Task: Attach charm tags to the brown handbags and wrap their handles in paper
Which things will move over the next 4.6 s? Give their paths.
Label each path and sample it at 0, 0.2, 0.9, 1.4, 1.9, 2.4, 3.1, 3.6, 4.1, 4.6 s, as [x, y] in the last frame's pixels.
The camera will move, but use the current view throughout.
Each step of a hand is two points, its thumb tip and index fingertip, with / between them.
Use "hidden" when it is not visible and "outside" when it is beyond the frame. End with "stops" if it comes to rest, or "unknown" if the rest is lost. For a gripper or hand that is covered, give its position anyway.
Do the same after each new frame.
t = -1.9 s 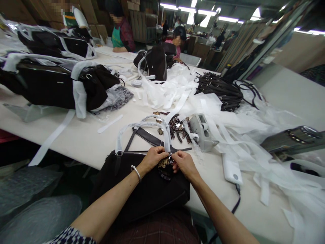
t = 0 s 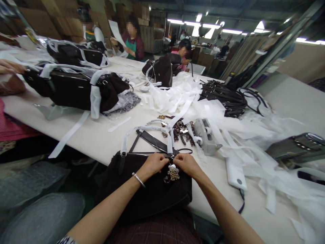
gold and dark ornament charm on a key ring: [173, 173] [172, 173] [170, 171] [171, 176] [170, 172] [170, 171] [167, 170] [167, 172] [170, 170] [169, 173]
left hand: [169, 161]/[166, 167] [168, 160]/[167, 164] [164, 159]/[163, 165] [163, 192]/[176, 196] [162, 194]/[177, 198] [165, 169]/[167, 169] [167, 163]/[163, 162] [164, 163]/[164, 162] [166, 170]/[167, 169] [166, 171]/[169, 167]
right hand: [175, 161]/[176, 165] [175, 161]/[175, 165] [175, 160]/[176, 162] [166, 163]/[165, 168] [175, 154]/[173, 155] [206, 146]/[205, 143] [178, 164]/[175, 166] [176, 166]/[173, 169] stops

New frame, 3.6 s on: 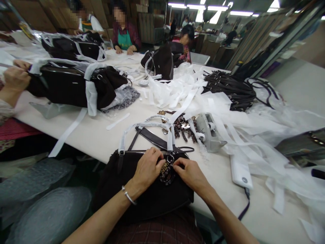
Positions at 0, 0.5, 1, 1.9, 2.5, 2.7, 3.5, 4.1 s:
left hand: [164, 162]/[163, 161] [166, 169]/[166, 168] [165, 170]/[169, 165] [168, 161]/[167, 164] [166, 159]/[166, 164] [165, 158]/[165, 159] [167, 164]/[169, 163] [167, 162]/[166, 164]
right hand: [176, 166]/[173, 168] [177, 165]/[175, 167] [176, 164]/[174, 167] [174, 162]/[171, 165] [170, 162]/[169, 163] [173, 160]/[173, 163] [174, 163]/[173, 167] [172, 162]/[171, 166]

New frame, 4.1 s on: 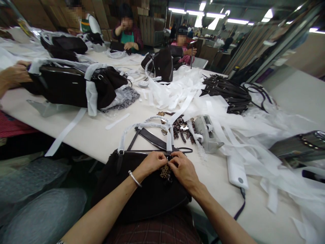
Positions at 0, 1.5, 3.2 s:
gold and dark ornament charm on a key ring: [166, 171] [165, 172] [168, 158]
left hand: [167, 162]/[165, 164] [164, 158]/[166, 152] [163, 159]/[166, 158]
right hand: [171, 162]/[170, 166] [173, 159]/[170, 155] [171, 158]/[167, 158]

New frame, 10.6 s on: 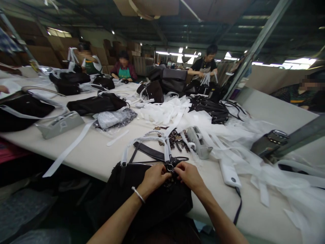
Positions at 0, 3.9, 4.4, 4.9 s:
gold and dark ornament charm on a key ring: [171, 178] hidden [156, 179] [157, 173]
white wrapping paper sheet: hidden [261, 131] [240, 164] [165, 188]
right hand: [175, 168]/[176, 169] [283, 114]/[276, 116] [234, 148]/[226, 142] [164, 201]/[163, 189]

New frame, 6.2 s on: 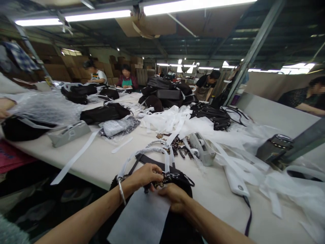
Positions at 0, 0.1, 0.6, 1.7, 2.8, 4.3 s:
gold and dark ornament charm on a key ring: [155, 185] [157, 185] [160, 192] [165, 198] [157, 203] [141, 228]
white wrapping paper sheet: [141, 218] [143, 215] [153, 221] [164, 208] [155, 219] [142, 232]
left hand: [164, 178]/[163, 174] [162, 181]/[161, 172] [159, 198]/[152, 176] [157, 213]/[165, 201] [163, 196]/[162, 198] [161, 192]/[163, 195]
right hand: [158, 196]/[154, 188] [162, 192]/[157, 185] [163, 189]/[162, 188] [165, 187]/[165, 189] [175, 190]/[171, 190] [155, 203]/[153, 193]

